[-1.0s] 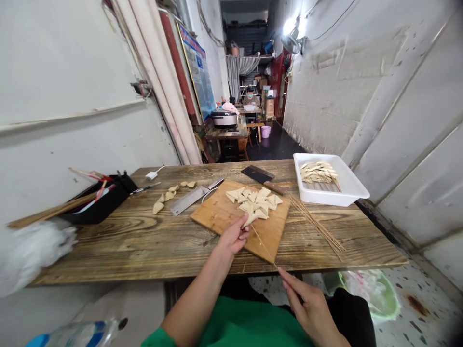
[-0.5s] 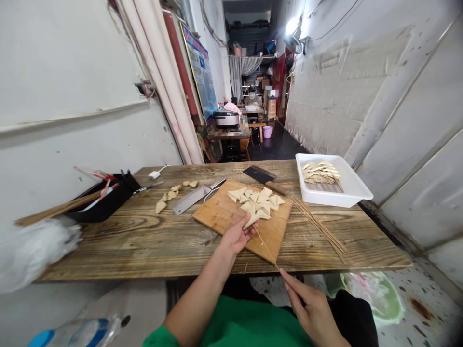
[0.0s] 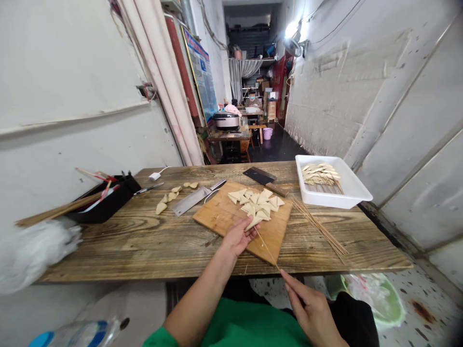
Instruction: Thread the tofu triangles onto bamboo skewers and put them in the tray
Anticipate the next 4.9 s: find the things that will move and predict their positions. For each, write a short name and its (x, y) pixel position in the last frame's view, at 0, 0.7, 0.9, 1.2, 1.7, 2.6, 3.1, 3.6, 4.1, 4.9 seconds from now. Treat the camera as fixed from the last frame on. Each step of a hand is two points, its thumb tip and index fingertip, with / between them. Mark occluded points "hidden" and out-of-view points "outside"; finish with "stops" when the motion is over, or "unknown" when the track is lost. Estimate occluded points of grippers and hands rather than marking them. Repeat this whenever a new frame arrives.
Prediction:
bamboo skewer: (269, 252) (270, 250) (270, 249) (270, 248) (271, 248) (275, 243) (276, 245) (273, 248) (267, 250) (269, 251)
tofu triangle: (254, 222) (261, 218) (262, 219) (263, 223) (268, 230) (273, 240) (276, 243) (273, 247) (267, 252) (269, 251)
left hand: (253, 217)/(254, 218) (256, 217)/(257, 217) (259, 219)/(258, 219) (260, 220)/(261, 220) (267, 226)/(268, 229) (253, 215)/(248, 213) (257, 218)/(255, 214) (250, 212)/(250, 207) (248, 208)/(255, 206) (254, 215)/(256, 212)
right hand: (289, 289)/(279, 271) (286, 284)/(276, 265) (284, 284)/(276, 264) (283, 283)/(275, 263) (282, 278)/(274, 258) (283, 266)/(277, 253) (286, 272)/(280, 258) (285, 279)/(279, 264) (281, 281)/(273, 266) (281, 280)/(274, 266)

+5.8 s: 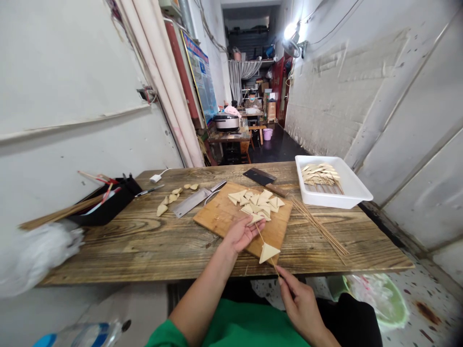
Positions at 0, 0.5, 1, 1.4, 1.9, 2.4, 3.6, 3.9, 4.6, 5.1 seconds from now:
bamboo skewer: (268, 251) (269, 249) (270, 250) (271, 250) (275, 248) (279, 246) (272, 248) (269, 248) stops
tofu triangle: (268, 253) (269, 251) (270, 252) (272, 253) (276, 247) (279, 248) (274, 251) (271, 253) stops
tofu triangle: (256, 219) (260, 219) (263, 222) (265, 225) (271, 233) (275, 234) (268, 236) (265, 238) stops
tofu triangle: hidden hidden hidden hidden (249, 209) (249, 209) (250, 213) (251, 215) (252, 218) (255, 219)
left hand: (253, 217)/(257, 216) (258, 219)/(260, 216) (258, 217)/(263, 217) (262, 220)/(265, 221) (265, 224)/(272, 226) (251, 215)/(246, 204) (249, 215)/(246, 217) (251, 216)/(252, 216) (253, 214)/(254, 217) (256, 215)/(257, 220)
right hand: (281, 281)/(273, 267) (282, 282)/(273, 264) (283, 285)/(276, 264) (284, 286)/(276, 266) (288, 281)/(281, 261) (291, 280)/(284, 262) (287, 283)/(279, 263) (285, 285)/(277, 265) stops

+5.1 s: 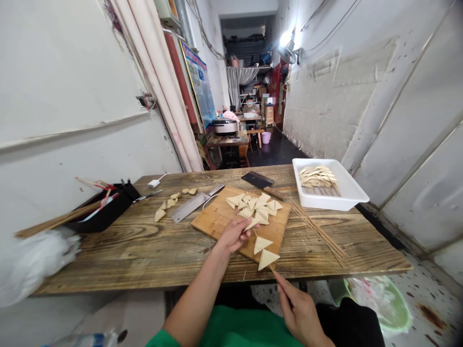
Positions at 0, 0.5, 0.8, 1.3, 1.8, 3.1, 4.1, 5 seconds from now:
bamboo skewer: (265, 254) (266, 254) (267, 253) (268, 251) (281, 241) hidden hidden hidden
bamboo skewer: hidden hidden hidden hidden hidden (310, 221) (272, 239) (262, 249)
tofu triangle: (267, 258) (268, 259) (269, 259) (271, 257) (283, 245) hidden hidden hidden
tofu triangle: (261, 244) (263, 244) (264, 243) (266, 242) (277, 231) hidden hidden hidden
tofu triangle: (252, 223) (257, 225) (259, 226) (263, 229) (272, 219) hidden hidden hidden
tofu triangle: hidden hidden hidden hidden (259, 219) (261, 218) (245, 212) (250, 223)
left hand: (253, 219)/(255, 223) (256, 222)/(258, 227) (259, 223)/(261, 228) (263, 226)/(266, 232) (249, 218)/(249, 218) (264, 221)/(262, 214) (238, 207)/(249, 209) (246, 222)/(245, 219)
right hand: (281, 291)/(273, 271) (282, 292)/(274, 271) (283, 292)/(276, 271) (283, 289)/(276, 268) (297, 277)/(289, 260) (317, 229)/(320, 234) (288, 253)/(282, 248) (276, 276)/(268, 266)

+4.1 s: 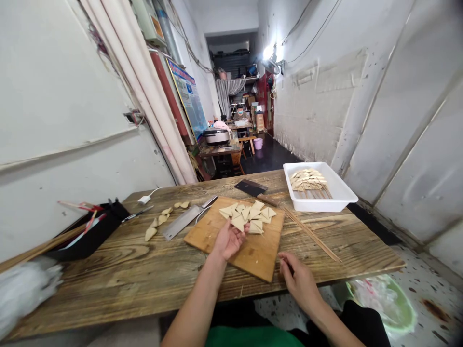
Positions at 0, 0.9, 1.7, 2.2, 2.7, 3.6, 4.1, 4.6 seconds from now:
bamboo skewer: (266, 249) (257, 261) (257, 260) (259, 260) (260, 258) (264, 256) (270, 254) (271, 254)
tofu triangle: (238, 223) (244, 234) (245, 234) (250, 232) (254, 232) (263, 243) (270, 249) (271, 251)
left hand: (231, 218)/(242, 219) (240, 233)/(239, 230) (240, 233)/(239, 229) (245, 235)/(243, 231) (249, 236)/(246, 233) (259, 245)/(256, 240) (253, 228)/(247, 227) (259, 227)/(249, 228)
right hand: (283, 261)/(277, 257) (272, 288)/(264, 278) (272, 288)/(264, 276) (273, 289)/(265, 276) (272, 288)/(263, 273) (271, 278)/(264, 265) (280, 277)/(273, 269) (282, 278)/(275, 270)

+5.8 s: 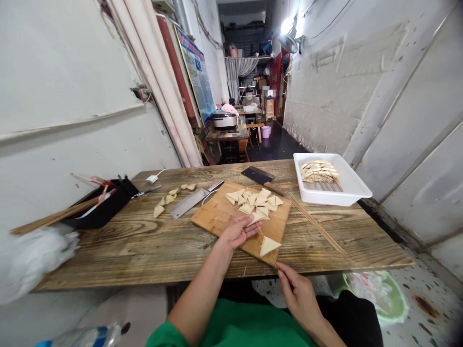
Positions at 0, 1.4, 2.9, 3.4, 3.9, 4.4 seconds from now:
tofu triangle: (268, 246) (270, 246) (280, 246) (272, 252) (273, 253) (277, 249)
tofu triangle: (256, 218) (263, 224) (268, 221) (264, 226) (266, 227) (273, 235)
left hand: (253, 218)/(253, 216) (261, 221)/(262, 221) (280, 237)/(283, 241) (262, 218)/(265, 219) (264, 220)/(267, 221) (269, 224)/(275, 227)

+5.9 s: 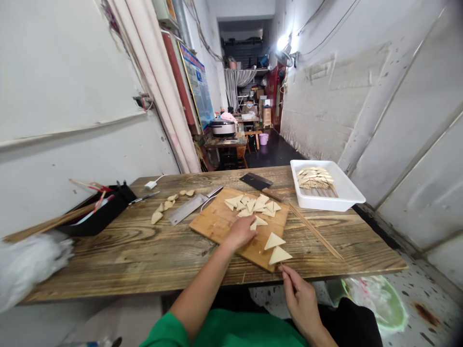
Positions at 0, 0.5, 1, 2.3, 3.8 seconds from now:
bamboo skewer: (277, 252) (270, 255) stops
tofu triangle: (279, 255) (273, 260) stops
tofu triangle: (273, 241) (266, 246) stops
tofu triangle: (254, 224) (258, 222) (258, 222) (258, 222) (262, 232)
left hand: (256, 233)/(257, 221) (252, 223)/(249, 220) (252, 225)/(252, 223) (252, 227)/(251, 224) (261, 229)/(262, 228)
right hand: (285, 275)/(279, 267) (281, 281)/(274, 272) stops

